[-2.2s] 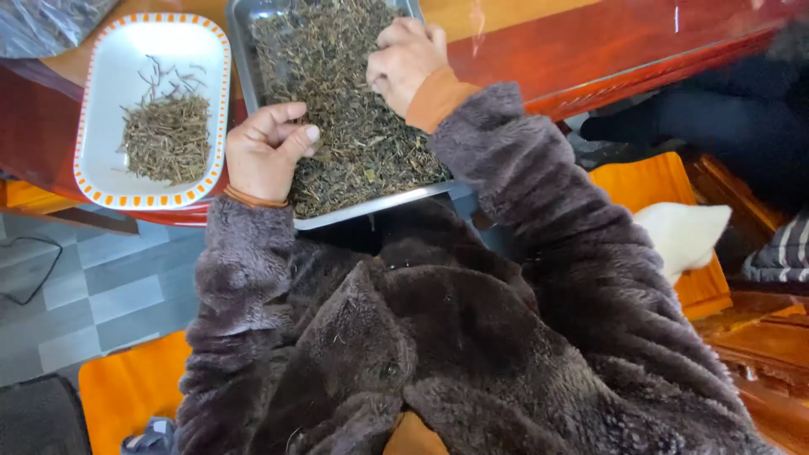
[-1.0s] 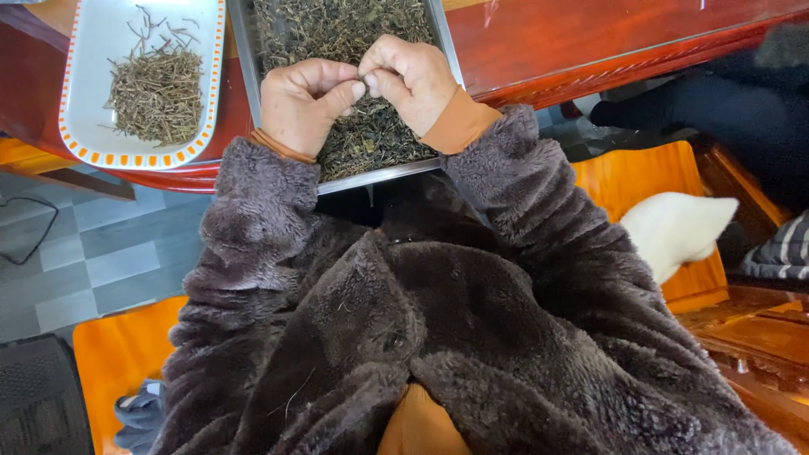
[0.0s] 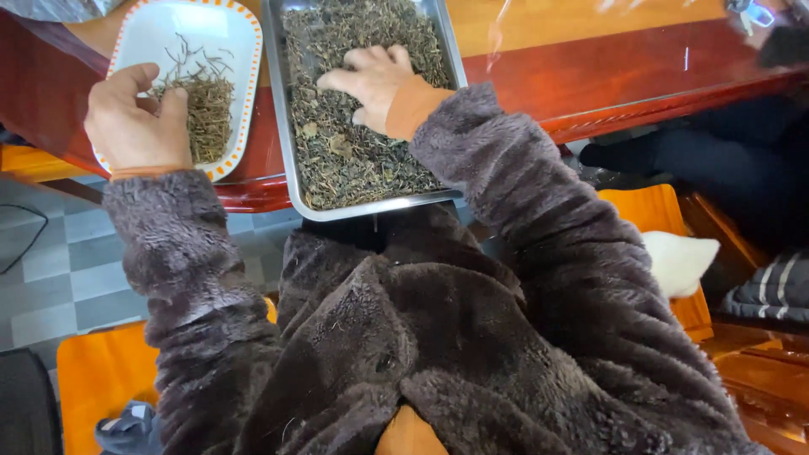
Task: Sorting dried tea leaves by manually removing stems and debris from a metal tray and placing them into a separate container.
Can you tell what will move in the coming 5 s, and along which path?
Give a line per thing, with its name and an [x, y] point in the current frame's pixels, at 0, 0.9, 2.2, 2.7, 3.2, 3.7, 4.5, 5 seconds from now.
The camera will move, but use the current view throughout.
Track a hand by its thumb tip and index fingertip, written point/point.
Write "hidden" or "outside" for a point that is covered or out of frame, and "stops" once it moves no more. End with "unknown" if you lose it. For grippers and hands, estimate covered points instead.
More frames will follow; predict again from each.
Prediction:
left hand: [176, 91]/[153, 70] [333, 96]/[331, 98] [305, 76]/[309, 78] [310, 64]/[319, 58] [311, 45]/[314, 37] [329, 81]/[327, 77] [326, 83]/[326, 85] [315, 36]/[322, 48]
right hand: [358, 118]/[319, 90] [412, 85]/[410, 84] [361, 75]/[364, 78] [387, 65]/[389, 71] [404, 88]/[408, 66] [439, 159]/[438, 148] [434, 167]/[431, 158] [432, 166]/[431, 158]

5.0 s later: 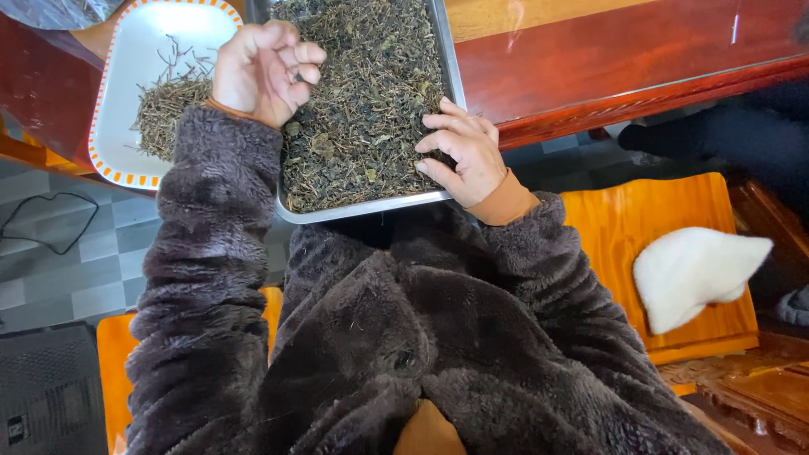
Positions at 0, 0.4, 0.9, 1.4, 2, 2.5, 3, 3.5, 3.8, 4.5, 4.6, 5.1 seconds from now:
metal tray of dried tea leaves: [364, 99] [364, 99] [364, 99] [364, 99] [364, 99] [364, 99] [361, 103] [353, 112] [347, 119] [333, 128] stops
left hand: [281, 31]/[291, 43] [356, 86]/[351, 82] [328, 66]/[331, 66] [323, 61]/[318, 66] [276, 37]/[285, 35] [109, 63]/[116, 53] [283, 196]/[263, 168] [301, 208]/[271, 169] [302, 209]/[272, 172] [306, 211]/[267, 176] [313, 209]/[283, 175] [313, 209]/[274, 172]
right hand: [419, 163]/[419, 153] [419, 165]/[419, 155] [421, 162]/[421, 153] [419, 160]/[419, 151] [418, 162]/[420, 151] [428, 145]/[428, 133] [460, 137]/[457, 109] [435, 145]/[434, 156] [441, 153]/[426, 153] [442, 128]/[440, 140] [442, 136]/[440, 140] [476, 154]/[459, 143]

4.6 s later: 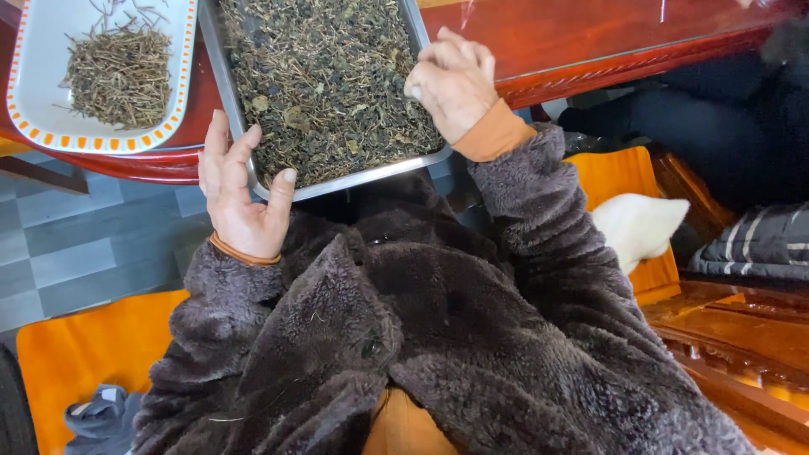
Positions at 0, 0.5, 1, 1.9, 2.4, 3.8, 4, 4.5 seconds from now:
left hand: [289, 170]/[255, 132] [287, 171]/[243, 130] [286, 171]/[247, 130] [362, 101]/[341, 54] [284, 105]/[262, 75] [286, 81]/[290, 52] [336, 91]/[333, 67] [335, 55]/[337, 66]
right hand: [415, 98]/[414, 101] [447, 118]/[430, 106] [442, 103]/[441, 114] [345, 77]/[350, 81] [424, 131]/[416, 108] [386, 81]/[390, 87] [384, 68]/[385, 78] [359, 80]/[361, 81]

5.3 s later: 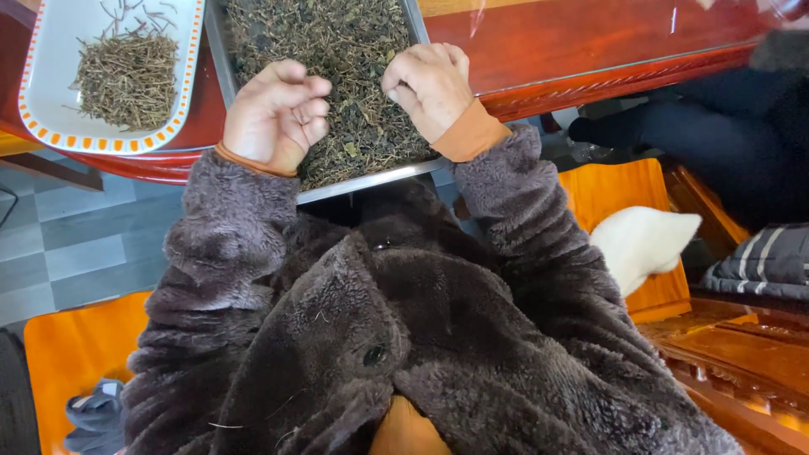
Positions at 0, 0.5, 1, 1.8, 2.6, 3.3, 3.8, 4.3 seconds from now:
left hand: [311, 87]/[303, 71] [366, 92]/[355, 74] [347, 78]/[341, 79] [358, 97]/[363, 94] [293, 91]/[292, 66] [342, 79]/[338, 79] [195, 34]/[170, 31] [220, 33]/outside
right hand: [396, 84]/[394, 94] [364, 82]/[362, 86] [376, 72]/[378, 74] [352, 65]/[361, 80] [376, 87]/[379, 98] [344, 83]/[348, 91] [393, 86]/[390, 79] [390, 115]/[384, 115]

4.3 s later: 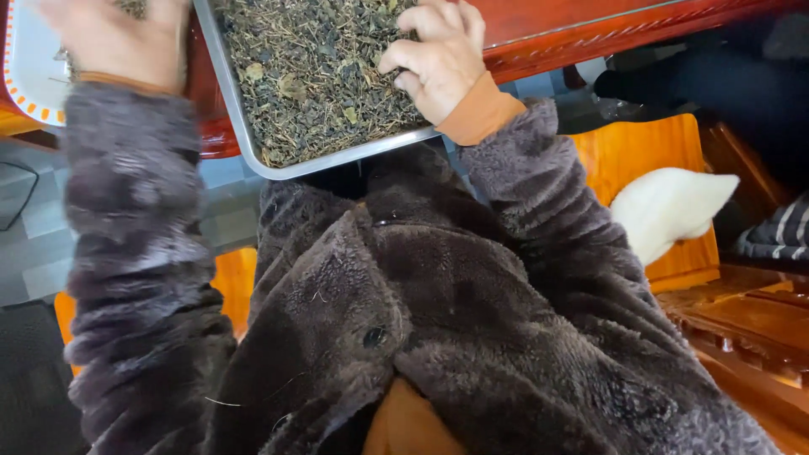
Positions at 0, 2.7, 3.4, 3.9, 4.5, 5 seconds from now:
left hand: outside [249, 42]/[234, 11] [277, 40]/[270, 27] [370, 110]/[362, 93] [339, 73]/[333, 60] [343, 98]/[332, 94]
right hand: [397, 72]/[389, 72] [368, 52]/[379, 59] [397, 42]/[408, 54] [410, 75]/[414, 76] [391, 116]/[386, 105] [389, 49]/[394, 60]

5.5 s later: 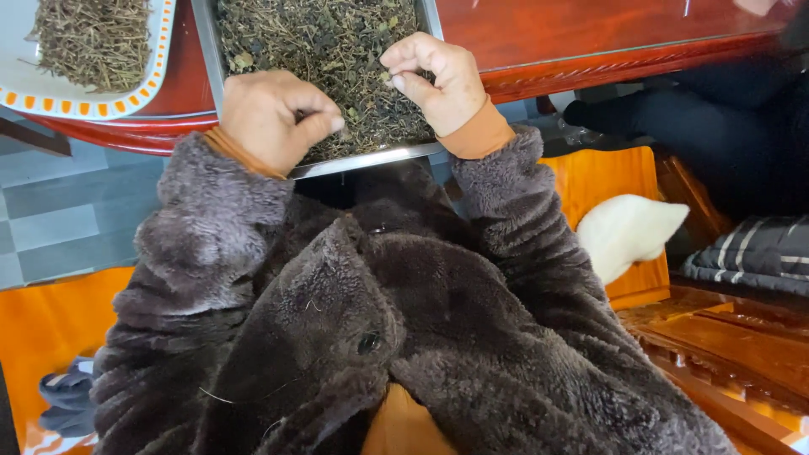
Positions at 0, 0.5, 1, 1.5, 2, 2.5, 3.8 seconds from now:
small dark piece of tea debris: hidden hidden hidden hidden [283, 56] [268, 64] [277, 74]
left hand: [346, 114]/[338, 120] [295, 49]/[286, 62] [300, 59]/[309, 43] [370, 83]/[362, 77] [270, 37]/[272, 50] [261, 46]/[260, 28] [269, 54]/[273, 29]
right hand: [395, 73]/[385, 64] [382, 115]/[385, 116] [394, 79]/[393, 95] [366, 76]/[366, 86] [370, 106]/[363, 114] [389, 102]/[382, 105] [332, 80]/[334, 94]

